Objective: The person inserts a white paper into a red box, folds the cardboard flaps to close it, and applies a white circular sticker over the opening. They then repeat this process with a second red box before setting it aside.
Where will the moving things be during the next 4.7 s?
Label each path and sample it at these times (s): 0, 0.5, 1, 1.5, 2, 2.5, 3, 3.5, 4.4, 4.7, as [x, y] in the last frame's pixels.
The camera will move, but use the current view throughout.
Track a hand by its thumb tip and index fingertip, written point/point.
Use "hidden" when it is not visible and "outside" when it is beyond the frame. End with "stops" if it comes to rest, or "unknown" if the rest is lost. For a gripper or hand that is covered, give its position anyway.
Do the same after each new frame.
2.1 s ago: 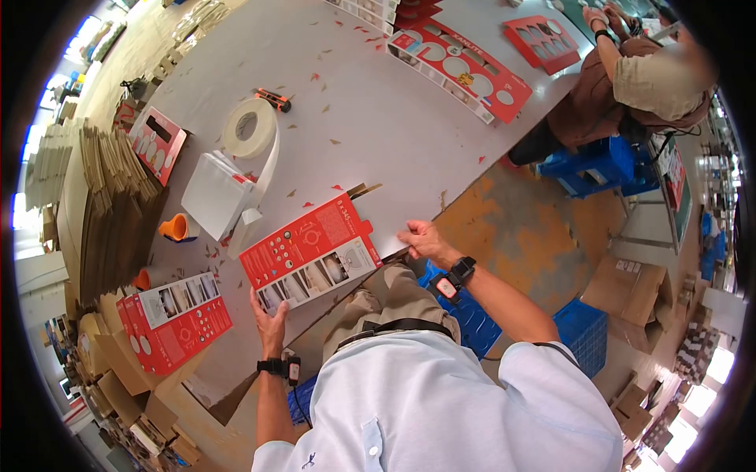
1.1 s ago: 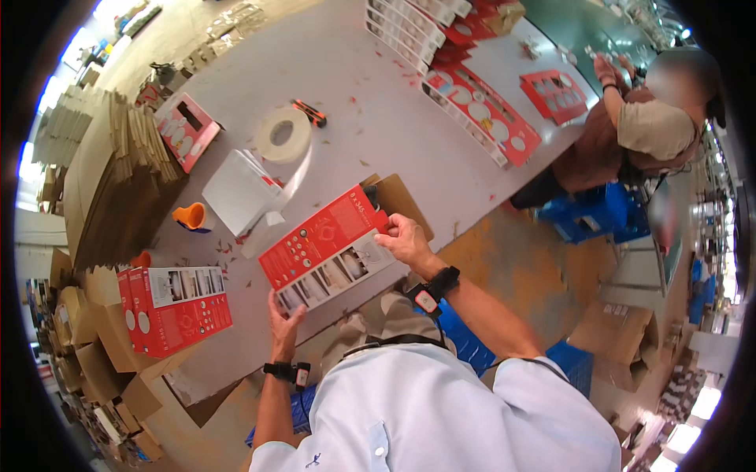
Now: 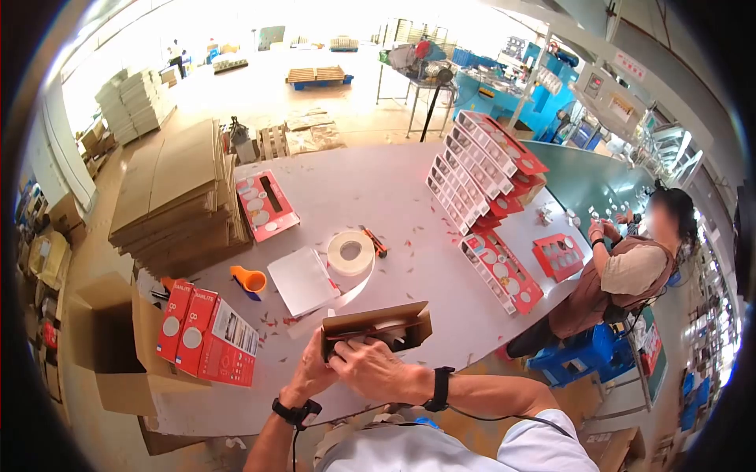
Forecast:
left hand: [348, 362]/[338, 327] [351, 361]/[337, 323] [350, 361]/[330, 315] [336, 345]/[314, 313] [329, 318]/[320, 317] [331, 312]/[324, 306] [333, 310]/[330, 306] [349, 358]/[340, 320] [339, 342]/[345, 327] [337, 334]/[338, 330]
right hand: [349, 371]/[341, 361] [353, 368]/[350, 354] [356, 380]/[357, 364] [418, 330]/[431, 299] [414, 312]/[425, 298] [413, 305]/[425, 293] [413, 301]/[421, 297] [410, 335]/[409, 304] [414, 327]/[414, 311] [411, 318]/[408, 306]

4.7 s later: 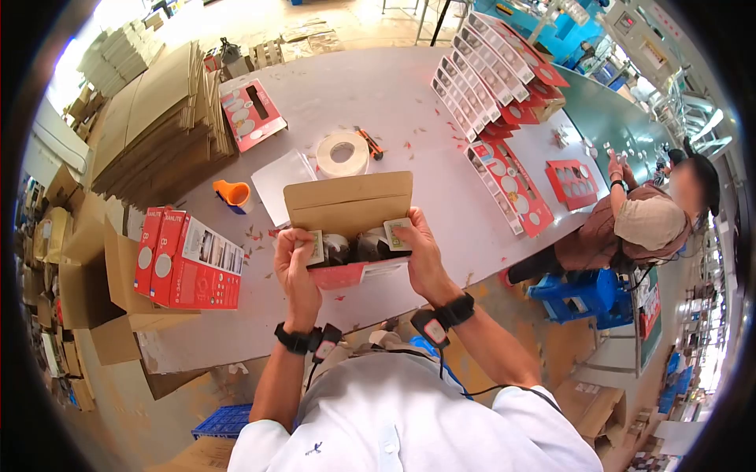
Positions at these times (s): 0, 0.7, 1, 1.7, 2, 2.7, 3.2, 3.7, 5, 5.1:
red product box: [352, 238] [347, 252] [347, 250] [350, 260] stops
left hand: [306, 245]/[307, 240] [306, 261]/[288, 233] [307, 260]/[291, 229] [306, 253]/[290, 227] [327, 262]/[314, 228] [334, 268]/[316, 229] [334, 268]/[321, 228] [338, 267]/[321, 229] [331, 271]/[317, 230] [326, 277]/[323, 231]
right hand: [396, 226]/[394, 211] [390, 250]/[400, 213] [386, 256]/[391, 214] [388, 283]/[383, 268] [393, 249]/[404, 215] [368, 274]/[370, 236] [363, 241]/[359, 183] [347, 227]/[339, 219] [370, 277]/[370, 235] [371, 276]/[367, 234]

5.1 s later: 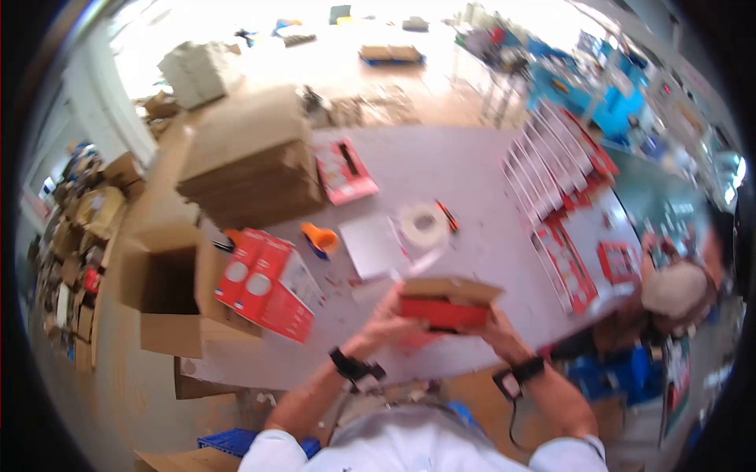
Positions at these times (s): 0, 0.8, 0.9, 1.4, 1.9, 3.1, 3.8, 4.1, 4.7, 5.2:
left hand: [430, 323]/[430, 286] [428, 318]/[424, 284] [427, 318]/[425, 284] [420, 317]/[423, 289] [428, 327]/[428, 307] [416, 325]/[424, 300] [431, 335]/[434, 300] stops
right hand: [460, 328]/[459, 294] [463, 325]/[467, 290] [464, 324]/[467, 291] [465, 324]/[468, 293] [469, 332]/[471, 320] [470, 334]/[471, 311] [460, 345]/[464, 321] [448, 340]/[456, 336] [449, 333]/[461, 333] [453, 336]/[449, 329]

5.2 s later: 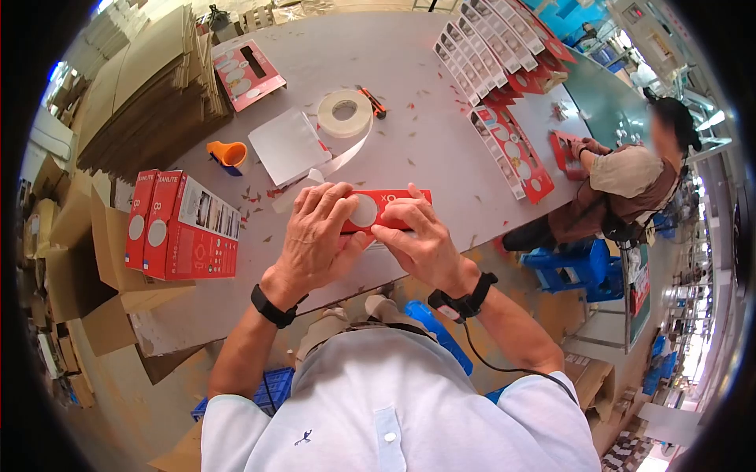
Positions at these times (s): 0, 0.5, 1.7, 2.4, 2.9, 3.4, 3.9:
left hand: [362, 236]/[353, 205] [355, 240]/[354, 201] [373, 241]/[359, 201] [376, 239]/[366, 197] [371, 236]/[366, 191] [374, 239]/[366, 191] [367, 246]/[359, 197]
right hand: [387, 241]/[379, 234] [387, 242]/[378, 233] [385, 242]/[378, 231] [384, 240]/[383, 186] [387, 240]/[379, 230] [386, 237]/[380, 214] [392, 243]/[380, 191]

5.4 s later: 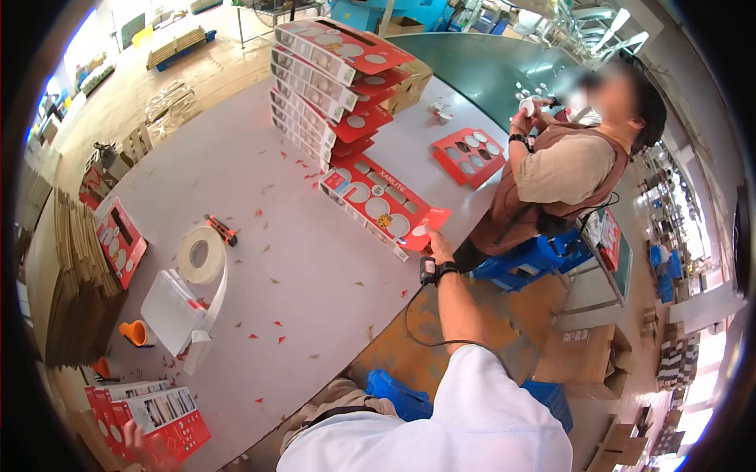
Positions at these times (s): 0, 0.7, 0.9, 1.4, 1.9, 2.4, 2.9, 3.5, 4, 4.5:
red product box: [380, 205] [318, 336] [302, 360] [287, 358] stops
white paper sheet: [171, 312] [171, 312] [171, 312] [171, 312] [169, 312] [165, 356] [270, 389] [396, 322] [371, 318] [414, 294]
left hand: [156, 429]/[145, 418] [247, 395]/[228, 377] [266, 394]/[250, 372] [263, 402]/[248, 377] [224, 432]/[216, 422] [181, 401]/[197, 397] [252, 410]/[254, 407] [258, 402]/[234, 385] [261, 403]/[236, 383] [260, 400]/[242, 382]
right hand: [422, 226]/[424, 226] [394, 354]/[383, 348] [372, 338]/[361, 338] [215, 363]/[209, 345] [173, 355]/[175, 339] [189, 370]/[184, 370] [299, 391]/[301, 385] [429, 334]/[424, 334] [406, 322]/[403, 321] [430, 322]/[429, 322]

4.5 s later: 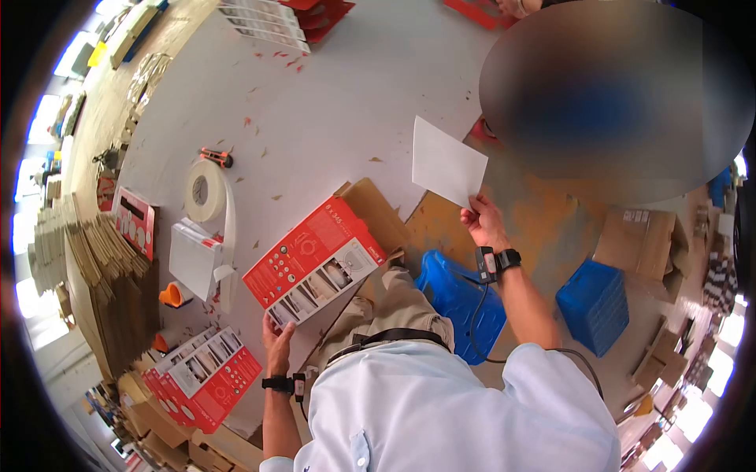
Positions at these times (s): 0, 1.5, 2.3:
white paper sheet: [446, 162] [354, 248] [350, 248]
left hand: [291, 322]/[273, 307] [350, 228]/[341, 226] [348, 220]/[343, 203]
right hand: [470, 195]/[469, 195] [369, 232]/[357, 235] [379, 237]/[368, 232]

